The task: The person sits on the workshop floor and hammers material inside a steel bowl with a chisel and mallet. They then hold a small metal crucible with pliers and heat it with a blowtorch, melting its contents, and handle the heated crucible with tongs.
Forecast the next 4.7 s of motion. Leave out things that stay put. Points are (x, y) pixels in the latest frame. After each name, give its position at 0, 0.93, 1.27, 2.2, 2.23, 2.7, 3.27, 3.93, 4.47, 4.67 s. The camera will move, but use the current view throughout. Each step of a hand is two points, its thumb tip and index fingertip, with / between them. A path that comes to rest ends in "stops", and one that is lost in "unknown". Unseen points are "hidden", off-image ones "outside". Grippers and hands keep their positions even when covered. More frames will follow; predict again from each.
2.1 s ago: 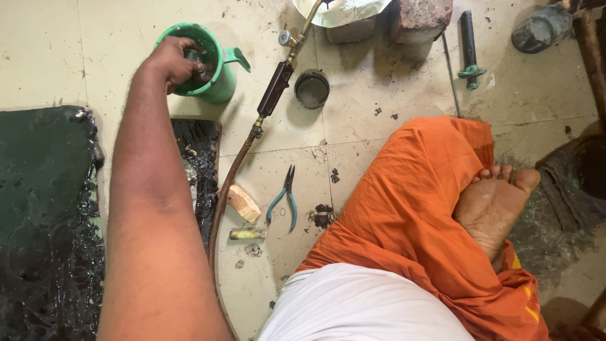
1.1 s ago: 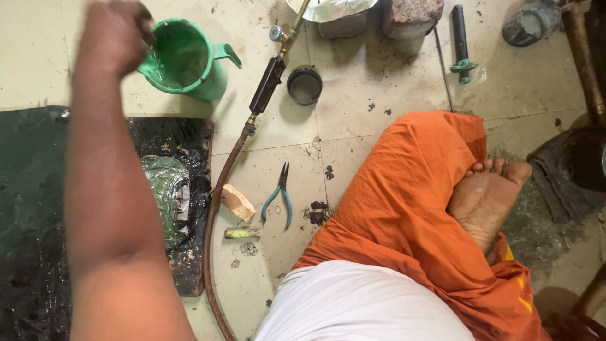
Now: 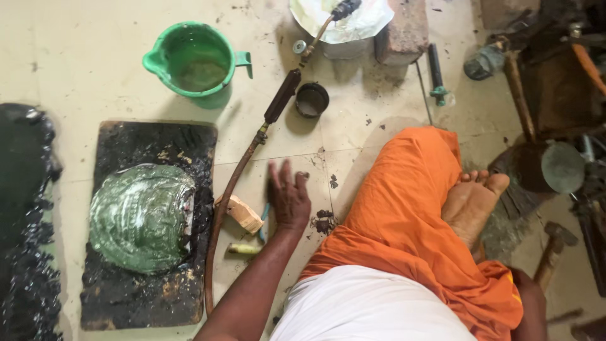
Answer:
flat silvery metal disc: hidden hidden hidden hidden hidden (188, 338) (297, 216) (350, 171) (388, 138) (388, 138)
left hand: (300, 178)/(296, 163) (336, 191)/(333, 181) (322, 197)/(317, 187) (309, 222)/(294, 213) (305, 229)/(291, 220) outside (319, 232)/(307, 222) (312, 156)/(304, 146) (305, 101)/(279, 54) (292, 96)/(274, 55)
right hand: (493, 272)/(498, 260) (433, 197)/(432, 183) (488, 195)/(490, 184) (562, 219)/(567, 214) (564, 209)/(571, 203) (421, 203)/(414, 179) (417, 162)/(410, 150) (399, 141)/(397, 137) (449, 106)/(452, 95) (465, 135)/(469, 119)

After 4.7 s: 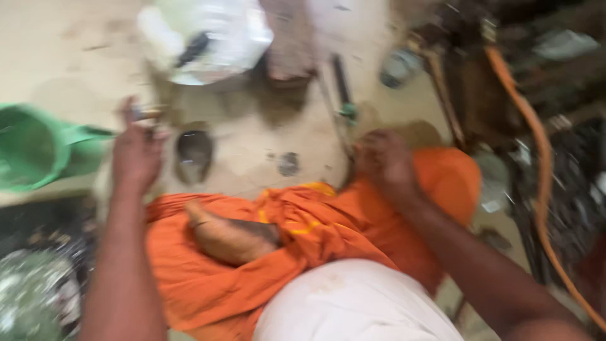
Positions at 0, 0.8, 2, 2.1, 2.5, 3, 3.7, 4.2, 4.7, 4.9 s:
brass blowtorch with black handle: (147, 118) hidden outside outside (237, 129) (250, 106) (248, 109) (254, 112) (131, 234) (122, 273)
teal-handled pliers: hidden hidden (136, 330) (171, 298) (310, 218) (304, 207) (365, 134) (343, 143) (229, 124) (227, 121)
left hand: (166, 132)/(125, 93) (80, 232)/(58, 217) outside outside (246, 112)/(228, 108) (252, 96)/(236, 106) (242, 91)/(238, 112) (257, 103)/(234, 100) (114, 211)/(133, 213) (97, 253)/(131, 245)
right hand: (365, 154)/(365, 137) (222, 312)/(192, 318) (175, 313)/(150, 319) (214, 278)/(199, 281) (341, 231)/(346, 228) (320, 209)/(330, 220) (381, 149)/(364, 148) (347, 152)/(351, 158) (245, 143)/(248, 130) (239, 137)/(241, 123)

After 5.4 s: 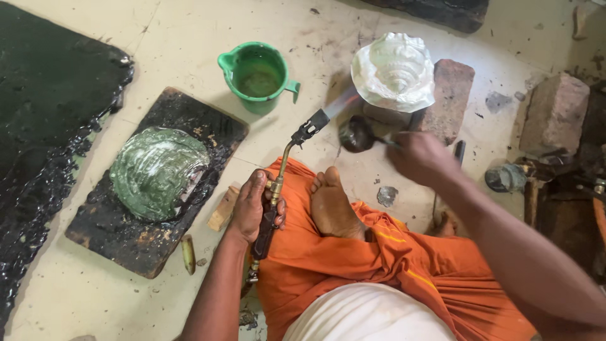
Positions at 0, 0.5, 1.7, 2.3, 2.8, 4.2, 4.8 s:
teal-handled pliers: (383, 141) (388, 108) (393, 92) (392, 93) (394, 95) (401, 102) (411, 94)
small dark metal crucible: (356, 134) (357, 92) (363, 85) (362, 86) (363, 89) (372, 95) (379, 94)
right hand: (392, 148)/(396, 153) (394, 116)/(405, 126) (394, 119)/(408, 117) (394, 122)/(409, 125) (393, 123)/(408, 124) (411, 118)/(421, 133) (417, 108)/(431, 119)

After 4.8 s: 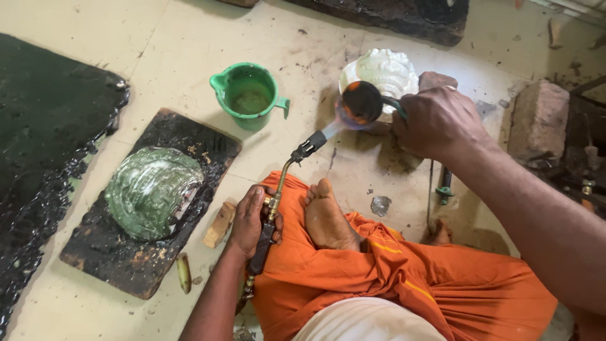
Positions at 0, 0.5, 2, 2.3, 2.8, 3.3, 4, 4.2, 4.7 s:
small dark metal crucible: (361, 103) (362, 109) (364, 110) (366, 107) (365, 112) (370, 115) (366, 107) stops
right hand: (399, 116)/(413, 127) (399, 122)/(413, 125) (411, 129)/(421, 137) (414, 126)/(427, 139) (406, 119)/(425, 121) (407, 124)/(424, 120) (400, 130)/(410, 125) (401, 137)/(412, 126) (399, 134)/(414, 131)

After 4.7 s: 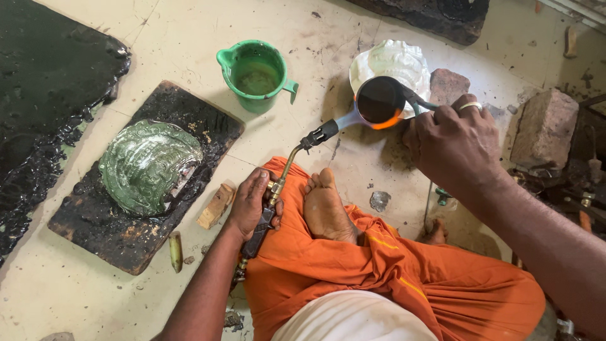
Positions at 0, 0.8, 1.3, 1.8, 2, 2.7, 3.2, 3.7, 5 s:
teal-handled pliers: (415, 99) (421, 110) (421, 120) (417, 106) (423, 113) (419, 110) (419, 110) (421, 112) (421, 115)
small dark metal crucible: (381, 101) (388, 104) (387, 112) (387, 105) (394, 112) (388, 110) (390, 111) stops
right hand: (411, 131)/(427, 129) (420, 130)/(439, 140) (424, 125)/(443, 139) (428, 131)/(436, 142) (427, 130)/(443, 141) (424, 133)/(442, 146) (410, 136)/(441, 149) (404, 137)/(438, 149) (412, 137)/(444, 147)

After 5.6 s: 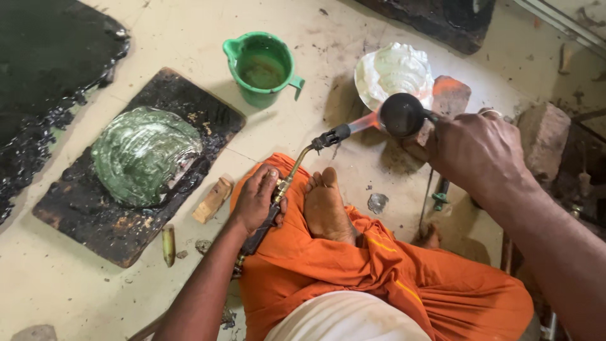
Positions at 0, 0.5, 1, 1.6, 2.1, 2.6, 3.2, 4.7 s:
teal-handled pliers: (431, 117) (433, 117) (432, 116) (431, 119) (427, 114) (422, 110) stops
small dark metal crucible: (401, 115) (403, 115) (402, 113) (400, 116) (397, 111) (391, 106) stops
right hand: (422, 136)/(447, 146) (426, 137)/(446, 143) (439, 133)/(448, 145) (430, 134)/(448, 151) (424, 131)/(444, 146) (421, 126)/(438, 143) stops

